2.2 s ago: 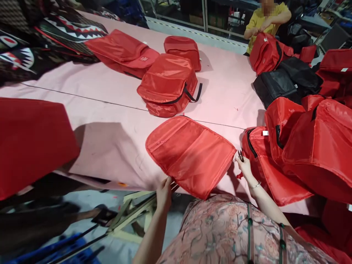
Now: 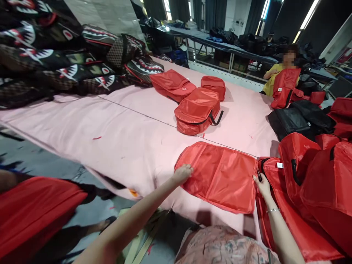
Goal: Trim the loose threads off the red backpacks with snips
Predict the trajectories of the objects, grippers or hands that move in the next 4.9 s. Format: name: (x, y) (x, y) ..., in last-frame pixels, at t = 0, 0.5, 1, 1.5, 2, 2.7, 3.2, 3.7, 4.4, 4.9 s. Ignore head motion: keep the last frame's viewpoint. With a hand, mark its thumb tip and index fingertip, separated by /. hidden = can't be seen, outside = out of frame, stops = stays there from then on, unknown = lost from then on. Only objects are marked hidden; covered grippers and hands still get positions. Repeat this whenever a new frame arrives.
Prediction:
red backpack with white logo: (217, 176) (218, 177) (216, 173) (214, 176) (231, 147) (218, 164) (219, 165) (220, 168) (217, 166) (217, 166)
black thread snips: (260, 177) (256, 178) (257, 179) (256, 162) (278, 181) (264, 189) (264, 191) (266, 179) (213, 162) (213, 162)
left hand: (191, 173)/(192, 173) (205, 148)/(203, 149) (197, 161)/(195, 160) (195, 162)/(195, 162) unknown
right hand: (254, 176)/(255, 175) (250, 179)/(255, 170) (250, 179)/(258, 173) (249, 163)/(255, 164) (277, 173)/(277, 177) (257, 185)/(259, 186) (258, 188)/(259, 188) (261, 177)/(264, 176) (214, 165)/(216, 164) (214, 165)/(216, 164)

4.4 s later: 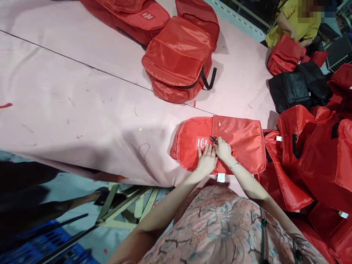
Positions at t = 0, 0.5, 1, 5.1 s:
red backpack with white logo: (219, 144) (218, 143) (219, 143) outside
red backpack with white logo: (328, 161) (328, 161) (328, 161) (214, 153)
black thread snips: (214, 140) (214, 140) (214, 140) (265, 150)
left hand: (216, 156)/(214, 148) (215, 157)/(214, 148) (216, 157)/(214, 149) (163, 156)/(164, 157)
right hand: (215, 144)/(217, 142) (215, 144)/(217, 142) (215, 143)/(217, 141) (256, 153)/(257, 152)

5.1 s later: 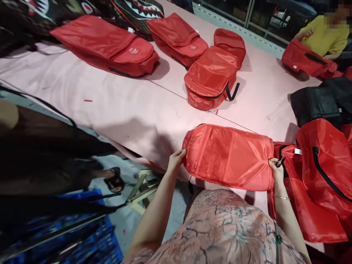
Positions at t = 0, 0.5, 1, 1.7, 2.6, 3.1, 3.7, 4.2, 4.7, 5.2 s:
red backpack with white logo: (228, 157) (234, 157) (229, 154) (229, 155) (229, 155) (236, 142) (237, 138) (240, 136) (241, 136) (248, 133)
black thread snips: (280, 161) (285, 164) (284, 164) (285, 168) (286, 158) (288, 151) (275, 182) (290, 160) (293, 156) (287, 168)
left hand: (187, 151)/(187, 152) (192, 151)/(192, 151) (192, 153)/(191, 155) (192, 150)/(191, 149) (231, 166)/(233, 155) (216, 158)/(225, 152) (213, 151)/(211, 151) (219, 128)/(218, 129) (228, 149)/(224, 151) (234, 143)/(232, 142)
right hand: (269, 163)/(271, 163) (274, 164)/(276, 163) (276, 163)/(276, 160) (277, 167)/(277, 164) (279, 157)/(279, 158) (282, 148)/(281, 150) (271, 178)/(271, 183) (283, 159)/(282, 166) (285, 151)/(284, 162) (287, 160)/(288, 171)

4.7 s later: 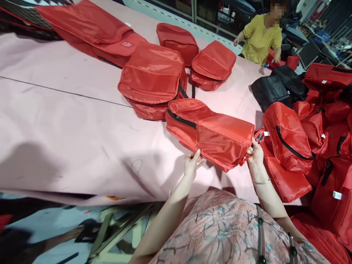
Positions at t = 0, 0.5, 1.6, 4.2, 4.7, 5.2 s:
red backpack with white logo: (211, 134) (216, 129) (221, 129) (228, 130) stops
black thread snips: (259, 139) (258, 151) (241, 134) hidden (234, 166) (233, 168)
left hand: (201, 151)/(199, 153) (203, 143)/(202, 142) (219, 130)/(221, 129) (217, 165)/(219, 164) (222, 166)/(224, 168) (223, 168)/(225, 167)
right hand: (252, 136)/(254, 146) (256, 144)/(259, 152) (238, 137)/(240, 134) unknown

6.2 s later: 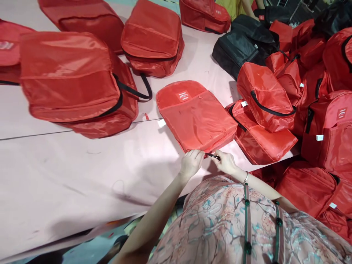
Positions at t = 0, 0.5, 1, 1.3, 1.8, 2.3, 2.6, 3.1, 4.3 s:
red backpack with white logo: (196, 116) (196, 117) (195, 119) (194, 121) (173, 140) (167, 135) stops
black thread snips: (213, 156) (213, 155) (222, 151) (213, 148) (226, 128) (206, 160) (189, 170) (186, 170) (180, 174)
left hand: (203, 156)/(203, 154) (201, 158)/(203, 156) (177, 146)/(184, 135) (170, 138)/(180, 130) (200, 155)/(197, 151) (177, 143)/(180, 142) (170, 175)/(173, 174) (169, 174)/(174, 174) (161, 184)/(161, 181)
right hand: (214, 158)/(215, 156) (213, 156)/(215, 155) (219, 151)/(218, 153) (209, 150)/(211, 147) (219, 129)/(220, 128) (200, 161)/(201, 161) (188, 173)/(187, 168) (185, 173)/(186, 170) (179, 178)/(180, 174)

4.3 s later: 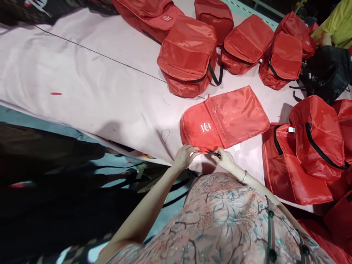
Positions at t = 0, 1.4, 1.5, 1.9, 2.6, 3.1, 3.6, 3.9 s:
red backpack with white logo: (224, 120) (223, 121) (223, 121) (223, 121) (220, 120) (220, 119) (240, 122) (240, 125)
black thread snips: (215, 154) (244, 154) (240, 150) (226, 132) (211, 123) (212, 138) (252, 129) (224, 145)
left hand: (199, 152)/(199, 150) (208, 135)/(209, 135) (207, 129)/(208, 128) (207, 121)/(207, 122) (204, 118)/(205, 121) (174, 115)/(173, 112) (213, 147)/(212, 145) (214, 147)/(214, 144)
right hand: (213, 156)/(214, 154) (243, 156)/(241, 157) unknown

